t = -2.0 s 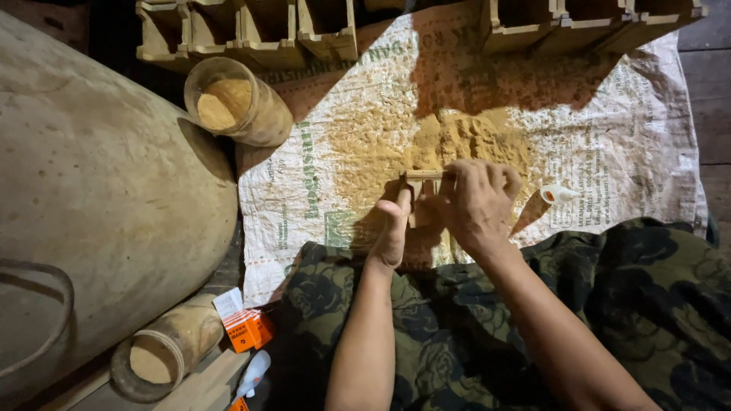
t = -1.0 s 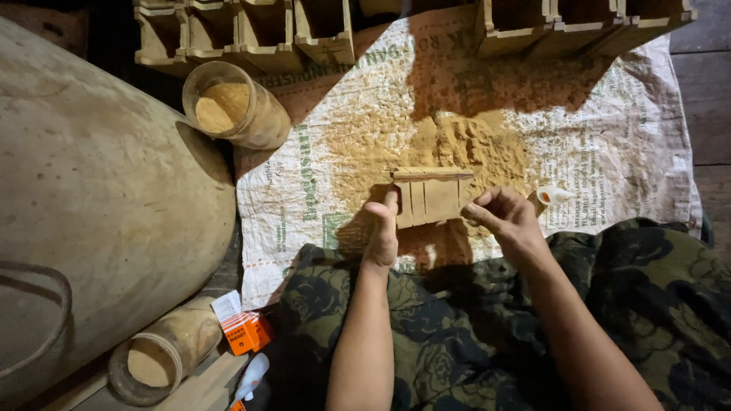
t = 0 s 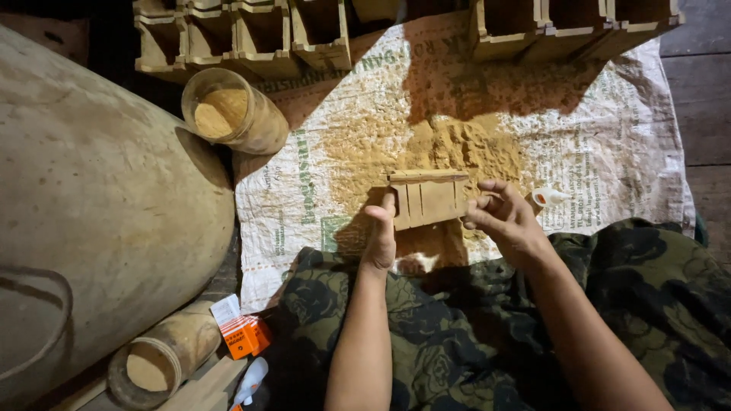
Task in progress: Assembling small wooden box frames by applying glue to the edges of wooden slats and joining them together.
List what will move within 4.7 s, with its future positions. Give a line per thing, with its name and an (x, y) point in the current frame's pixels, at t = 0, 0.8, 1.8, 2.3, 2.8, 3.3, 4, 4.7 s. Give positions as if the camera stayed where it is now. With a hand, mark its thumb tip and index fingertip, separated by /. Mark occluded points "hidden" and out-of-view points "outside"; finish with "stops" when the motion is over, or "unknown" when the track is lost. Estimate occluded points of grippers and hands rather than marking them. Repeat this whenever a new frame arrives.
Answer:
small white glue bottle: (548, 198) (547, 196) (430, 241) (425, 243) (422, 245) (421, 246) (420, 246) (432, 244)
right hand: (466, 215)/(482, 181) (533, 198)/(560, 189) (436, 248)/(436, 238) (432, 248)/(429, 238) (428, 250)/(426, 244) (427, 252)/(423, 245) (426, 253)/(422, 246) (435, 246)/(433, 241)

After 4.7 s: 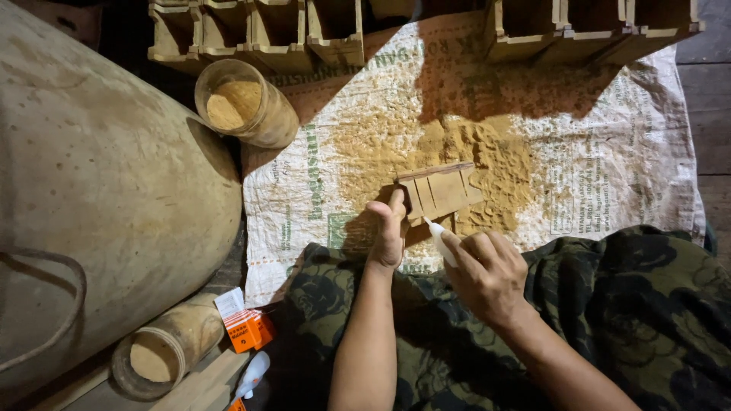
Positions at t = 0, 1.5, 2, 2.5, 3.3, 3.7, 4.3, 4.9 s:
small wooden box frame: (437, 192) (438, 193) (438, 194) (438, 193) (437, 194) (436, 194) (435, 194) (410, 188)
small white glue bottle: (443, 242) (446, 242) (455, 239) (466, 233) (478, 228) (486, 226) (506, 219) (564, 204)
left hand: (374, 211)/(402, 189) (372, 210)/(402, 187) (374, 208)/(404, 185) (373, 211)/(404, 188) (370, 209)/(399, 188) (371, 211)/(401, 189) (371, 211)/(400, 189) (419, 219)/(410, 202)
right hand: (446, 244)/(444, 239) (449, 245)/(445, 240) (460, 244)/(456, 238) (468, 239)/(467, 231) (482, 234)/(480, 227) (492, 231)/(488, 225) (507, 222)/(509, 217) (559, 204)/(576, 199)

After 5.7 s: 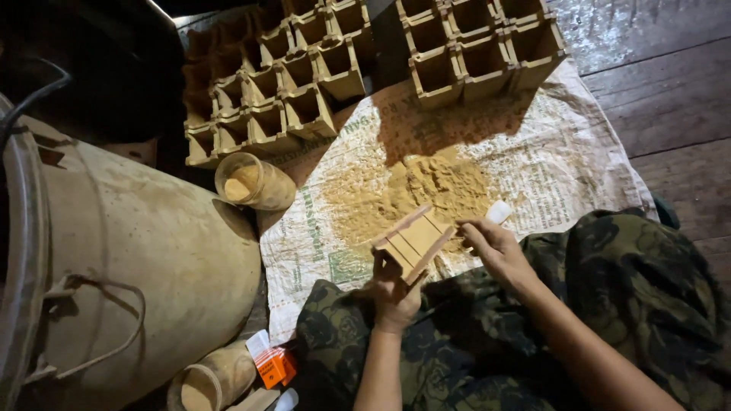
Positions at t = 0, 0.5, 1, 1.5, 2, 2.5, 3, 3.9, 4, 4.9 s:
small wooden box frame: (412, 242) (381, 247) (398, 242) (387, 246) (386, 245) (383, 242) (384, 243) (388, 239) (389, 239) (411, 239)
small white glue bottle: (497, 213) (497, 213) (497, 213) (497, 213) (490, 211) (531, 181) (532, 177) (537, 189) stops
left hand: (439, 264)/(406, 255) (401, 275)/(366, 266) (408, 274)/(393, 269) (373, 268)/(380, 268) (371, 269)/(363, 256) (376, 272)/(367, 258) (377, 270)/(368, 256) (382, 260)/(358, 253) (383, 259)/(359, 252) (405, 265)/(383, 249)
right hand: (464, 228)/(455, 224) (531, 217)/(533, 204) (447, 238)/(435, 242) (428, 258)/(425, 243) (496, 225)/(493, 205) (523, 184)/(528, 172) (526, 185)/(528, 170) (468, 188)/(450, 173) (473, 188)/(447, 176) (470, 225)/(470, 223)

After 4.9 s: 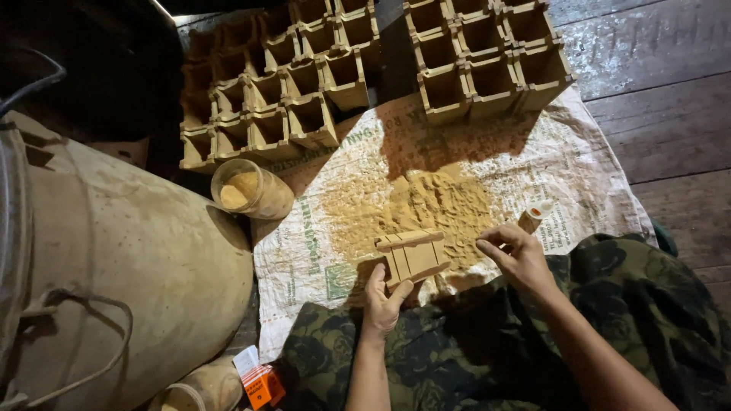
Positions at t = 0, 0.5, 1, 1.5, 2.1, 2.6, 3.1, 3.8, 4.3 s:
small wooden box frame: (412, 256) (415, 257) (414, 257) (406, 253) (413, 255) (419, 258) (426, 260) stops
left hand: (407, 282)/(382, 265) (413, 282)/(382, 264) (412, 285)/(383, 266) (433, 277)/(415, 255) (397, 241)/(387, 220) (398, 245)/(395, 221) (404, 248)/(392, 224) stops
right hand: (478, 245)/(477, 243) (474, 238)/(474, 235) (469, 241)/(469, 238) (476, 239)/(476, 235) (456, 237)/(455, 234) (445, 244)/(444, 237) (449, 245)/(450, 240) (448, 244)/(450, 233) (447, 242)/(449, 227)

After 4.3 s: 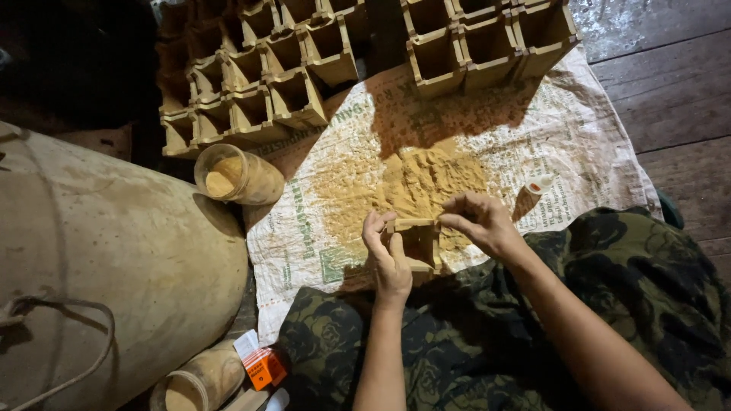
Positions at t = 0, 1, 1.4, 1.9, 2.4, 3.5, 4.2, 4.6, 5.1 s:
small wooden box frame: (416, 245) (432, 246) (427, 245) (426, 245) (425, 247) (409, 236) stops
left hand: (394, 233)/(377, 212) (416, 241)/(386, 218) (417, 245)/(395, 222) (415, 243)/(392, 224) (411, 246)/(392, 224) (417, 272)/(364, 212) (420, 262)/(366, 208) (420, 262)/(370, 208) (423, 261)/(373, 209)
right hand: (437, 224)/(440, 208) (458, 208)/(461, 209) (423, 235)/(427, 232) (435, 235)/(426, 231) (434, 239)/(417, 235) (453, 239)/(456, 238) (436, 255)/(444, 254) (442, 249)/(444, 245) (444, 238)/(444, 231)

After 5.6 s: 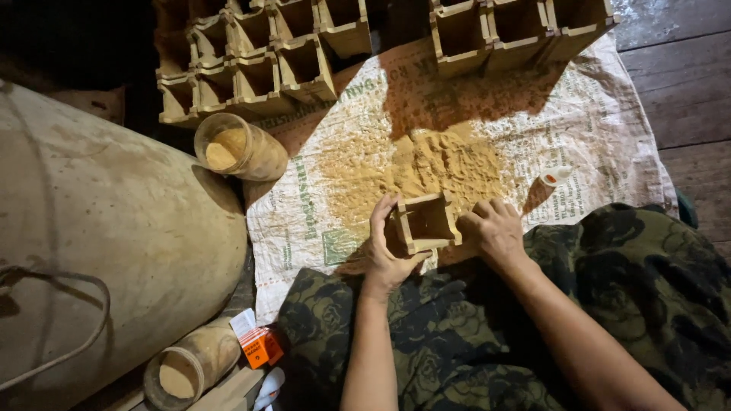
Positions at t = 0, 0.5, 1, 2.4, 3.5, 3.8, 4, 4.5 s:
small wooden box frame: (428, 223) (416, 217) (418, 214) (413, 218) (408, 216) stops
left hand: (434, 252)/(390, 198) (431, 242)/(380, 200) (429, 240)/(386, 197) (425, 245)/(377, 195) (427, 237)/(377, 196) (422, 236)/(376, 197) (423, 236)/(375, 197) (416, 236)/(372, 200)
right hand: (461, 229)/(467, 225) (455, 234)/(455, 233) (415, 248)/(422, 248) (472, 218)/(466, 212) (417, 239)/(418, 241) (411, 240)/(412, 245) (413, 236)/(414, 239) (406, 245)/(408, 243)

